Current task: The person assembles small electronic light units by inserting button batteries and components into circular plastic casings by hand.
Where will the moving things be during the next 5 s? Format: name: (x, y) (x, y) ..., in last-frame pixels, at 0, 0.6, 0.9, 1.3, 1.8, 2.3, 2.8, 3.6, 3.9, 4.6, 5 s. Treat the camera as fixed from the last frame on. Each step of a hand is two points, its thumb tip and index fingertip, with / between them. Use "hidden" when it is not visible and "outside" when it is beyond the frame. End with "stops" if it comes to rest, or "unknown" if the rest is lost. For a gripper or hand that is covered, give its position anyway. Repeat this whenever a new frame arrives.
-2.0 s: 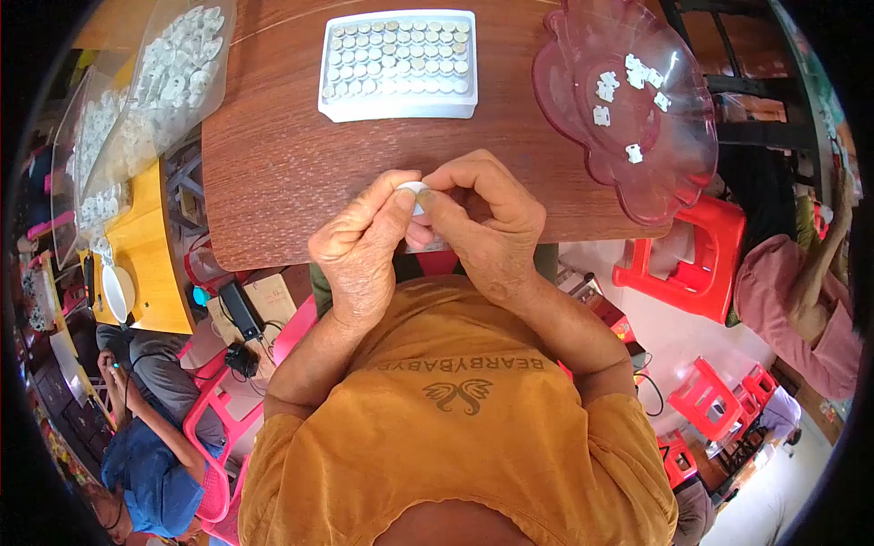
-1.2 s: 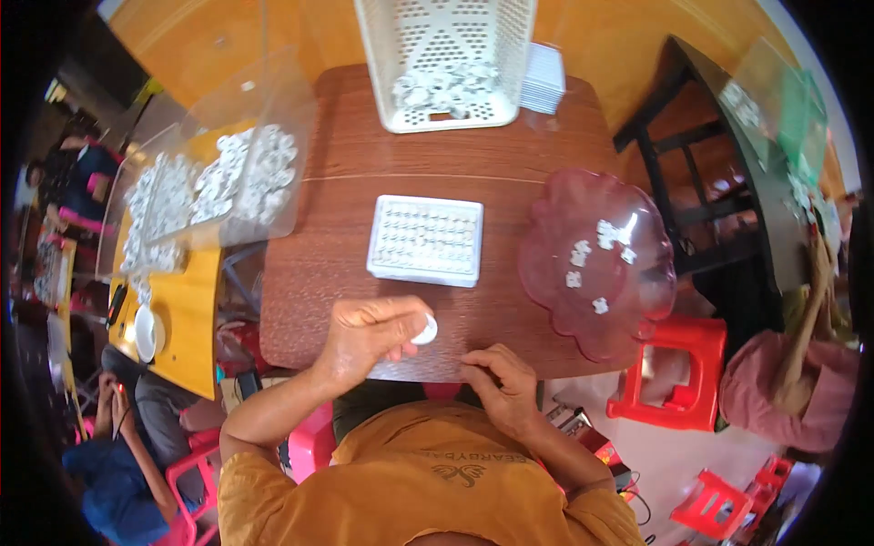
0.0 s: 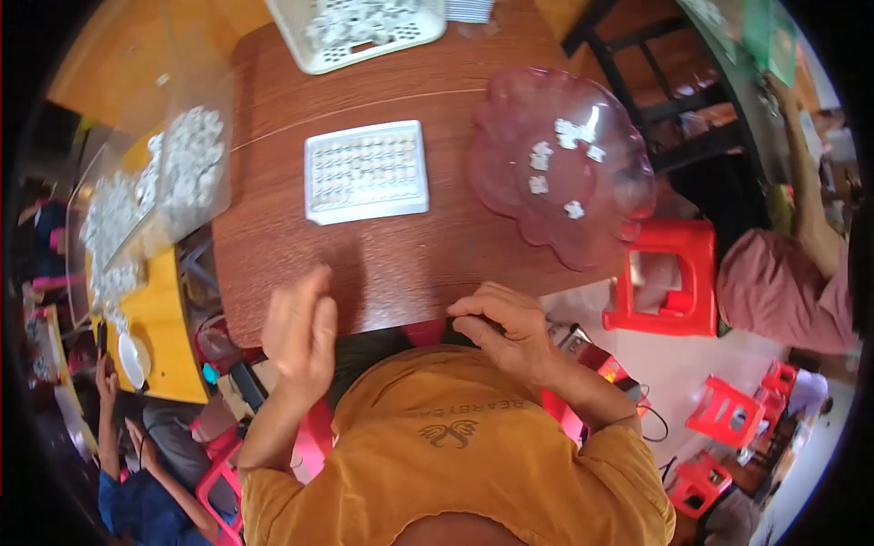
round white plastic casing: hidden hidden hidden (388, 47) (384, 264) (382, 295) (391, 293) stops
left hand: (321, 284)/(310, 256) (408, 284)/(413, 268) (411, 286)/(415, 268) (412, 286)/(414, 270) (351, 261)/(378, 249) (353, 293)/(382, 274) (364, 292)/(392, 271) (365, 286)/(386, 272) (368, 288)/(393, 274) stops
right hand: (461, 322)/(460, 311) (418, 35)/(418, 32) (393, 35)/(398, 34) (401, 48)/(411, 53) (401, 259)/(409, 263) (394, 284)/(395, 282) (405, 282)/(409, 275) (583, 201)/(590, 191) (580, 208)/(592, 203) (574, 195)/(584, 187) (436, 206)/(437, 199)

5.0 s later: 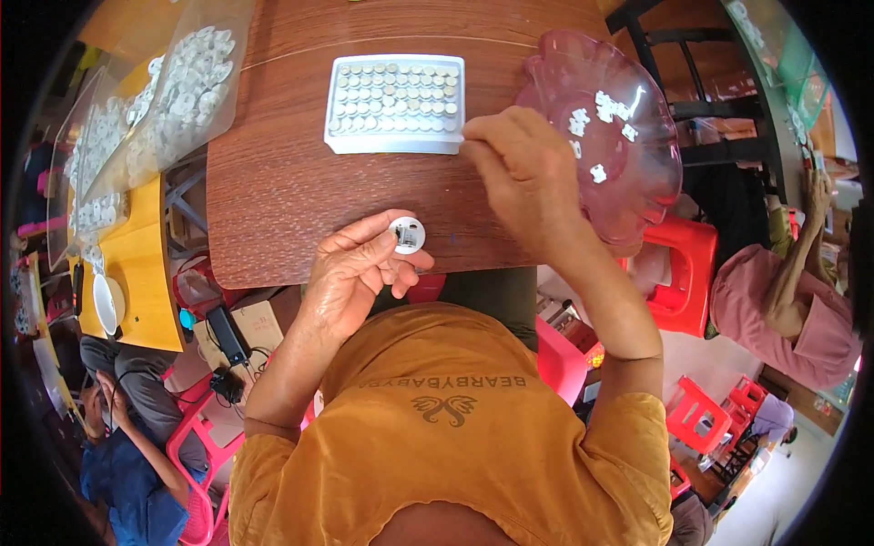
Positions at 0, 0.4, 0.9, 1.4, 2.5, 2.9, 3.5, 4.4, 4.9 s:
round white plastic casing: (406, 235) (393, 238) (387, 232) (373, 218) (372, 211) (380, 221) (376, 226) (351, 212) (361, 219)
silver button battery: hidden hidden hidden (373, 130) (380, 206) (378, 225) (378, 230) (354, 215) hidden
left hand: (387, 228)/(411, 217) (374, 234)/(398, 221) (367, 229)/(392, 214) (355, 220)/(375, 200) (361, 222)/(371, 194) (372, 239)/(377, 205) (368, 241)/(374, 210) (332, 220)/(349, 195) (349, 229)/(361, 202)
right hand: (476, 146)/(480, 137) (390, 123)/(389, 115) (389, 127)/(393, 124) (390, 124)/(389, 117) (395, 212)/(398, 205) (398, 226)/(393, 222) (387, 222)/(400, 220) (372, 128)/(371, 126) (381, 244)/(374, 208)

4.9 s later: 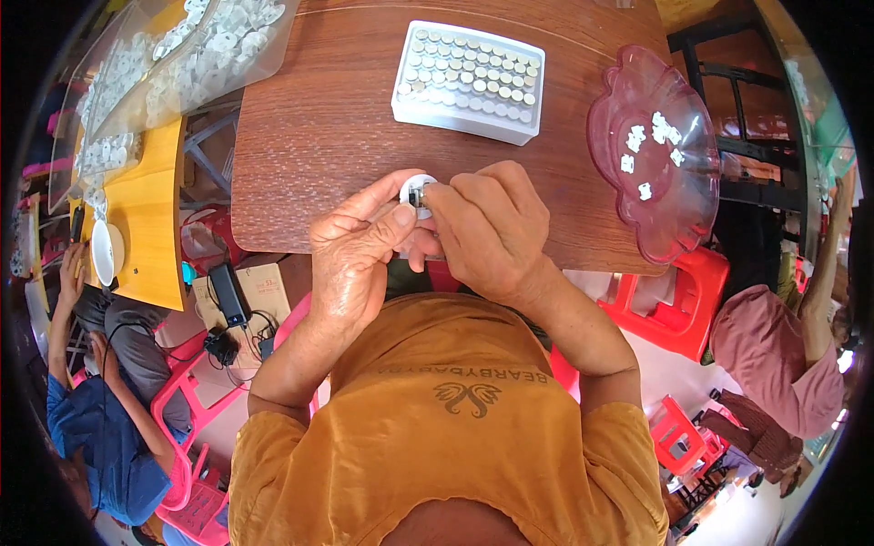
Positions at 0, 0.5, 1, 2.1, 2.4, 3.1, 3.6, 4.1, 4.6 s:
round white plastic casing: (418, 195) (427, 206) (425, 207) (432, 208) (425, 200) (432, 209) (434, 202) (434, 211) (445, 206)
silver button battery: (421, 198) (428, 209) (427, 211) (432, 212) (427, 202) (433, 211) hidden hidden hidden
left hand: (406, 205)/(418, 178) (418, 221)/(422, 186) (415, 224)/(420, 188) (432, 222)/(436, 189) (416, 203)/(431, 184) (417, 217)/(435, 191) (417, 206)/(433, 184) (433, 197)/(437, 187) (446, 198)/(447, 183)
right hand: (435, 226)/(441, 187) (452, 247)/(451, 203) (449, 248)/(447, 207) (444, 203)/(449, 200) (438, 197)/(445, 196) (446, 210)/(452, 206) (447, 208)/(456, 204) (478, 227)/(487, 221) (653, 195)/(651, 180)

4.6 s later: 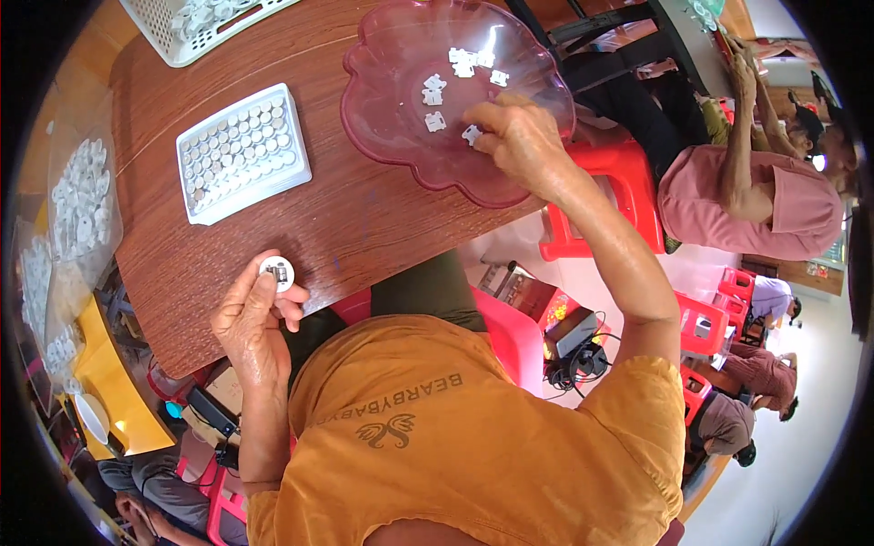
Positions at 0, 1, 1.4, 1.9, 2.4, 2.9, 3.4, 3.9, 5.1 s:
round white plastic casing: (276, 274) (292, 260) (276, 265) (268, 262) (272, 259) (272, 260) (285, 263) (285, 268) (284, 283)
small white plastic battery cover: (471, 134) (352, 226) (298, 277) (299, 272) (303, 265) (309, 276) (296, 259) (288, 270) (291, 283)
left hand: (267, 270)/(271, 252) (293, 278)/(292, 242) (297, 284)/(275, 242) (286, 281)/(265, 244) (289, 280)/(267, 241) (295, 282)/(262, 240) (302, 280)/(278, 244) (301, 283)/(284, 248) (278, 286)/(280, 266)
right hand: (487, 133)/(477, 119) (331, 268)/(313, 260) (313, 278)/(291, 268) (310, 268)/(306, 264) (312, 265)/(311, 262) (318, 272)/(313, 264) (308, 253)/(302, 242) (298, 260)/(287, 256) (295, 281)/(298, 272)

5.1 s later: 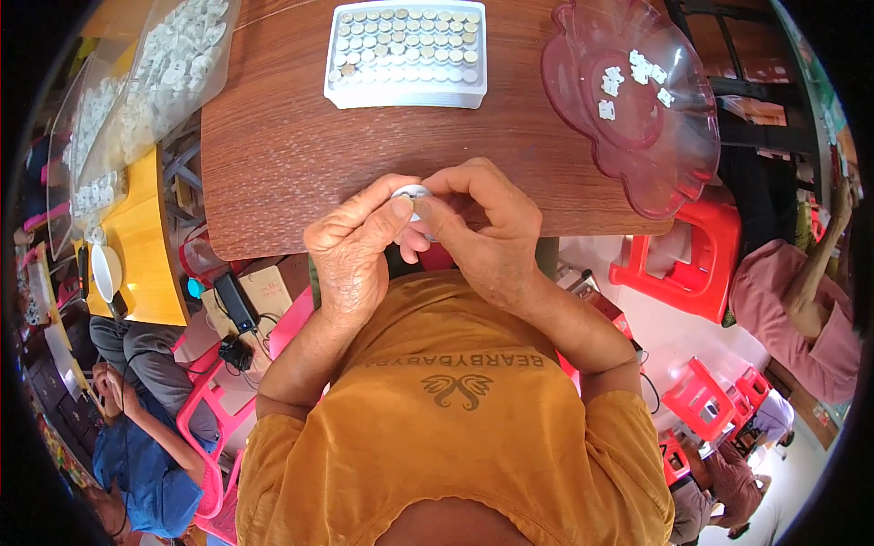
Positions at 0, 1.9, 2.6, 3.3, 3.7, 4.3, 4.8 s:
round white plastic casing: hidden hidden outside (340, 174) (364, 197) (381, 209) (398, 219)
left hand: (405, 200)/(412, 180) outside outside (292, 174)/(355, 147) (326, 187)/(374, 178) (346, 206)/(385, 190) (356, 205)/(397, 193)
right hand: (426, 201)/(435, 193) (428, 208)/(428, 201) (423, 214)/(423, 204) (395, 186)/(394, 161) (383, 195)/(388, 191) (394, 193)/(398, 190) (395, 192)/(394, 177)

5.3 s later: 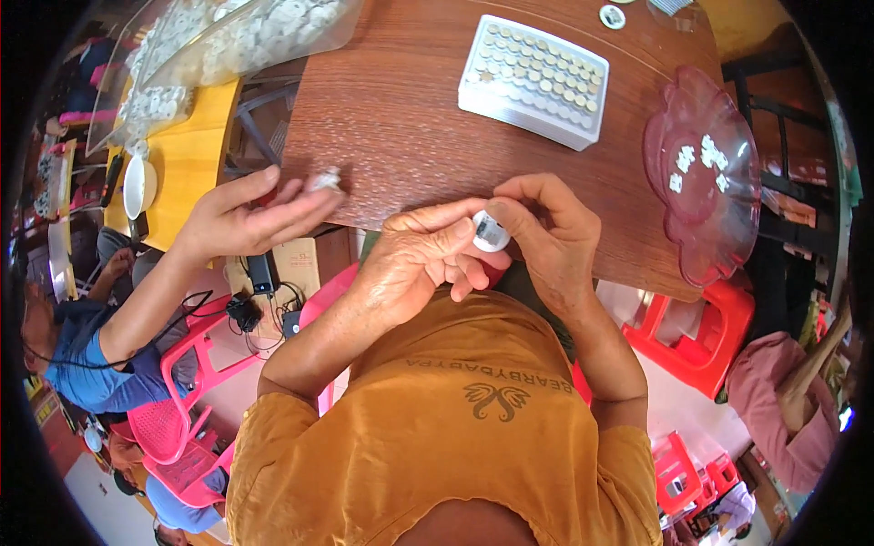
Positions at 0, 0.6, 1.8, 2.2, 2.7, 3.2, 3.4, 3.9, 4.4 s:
round white plastic casing: (490, 231) (411, 233) (497, 202) (497, 204) (477, 207) (471, 189) (485, 191) (499, 204) (490, 204)
silver button battery: hidden hidden hidden hidden hidden hidden (502, 182) (502, 207) (492, 207)
left hand: (463, 216)/(491, 208) (384, 221)/(413, 206) (473, 180)/(501, 183) (477, 186)/(501, 187) (455, 186)/(485, 190) (450, 180)/(479, 171) (463, 187)/(486, 172) (483, 204)/(497, 185) (475, 204)/(493, 187)
right hand: (500, 205)/(503, 197) (447, 182)/(452, 159) (521, 205)/(523, 202) (543, 142)/(545, 134) (493, 86)/(478, 76) (515, 121)/(520, 117) (519, 191)/(529, 187) (508, 226)/(523, 206) (506, 210)/(519, 205)

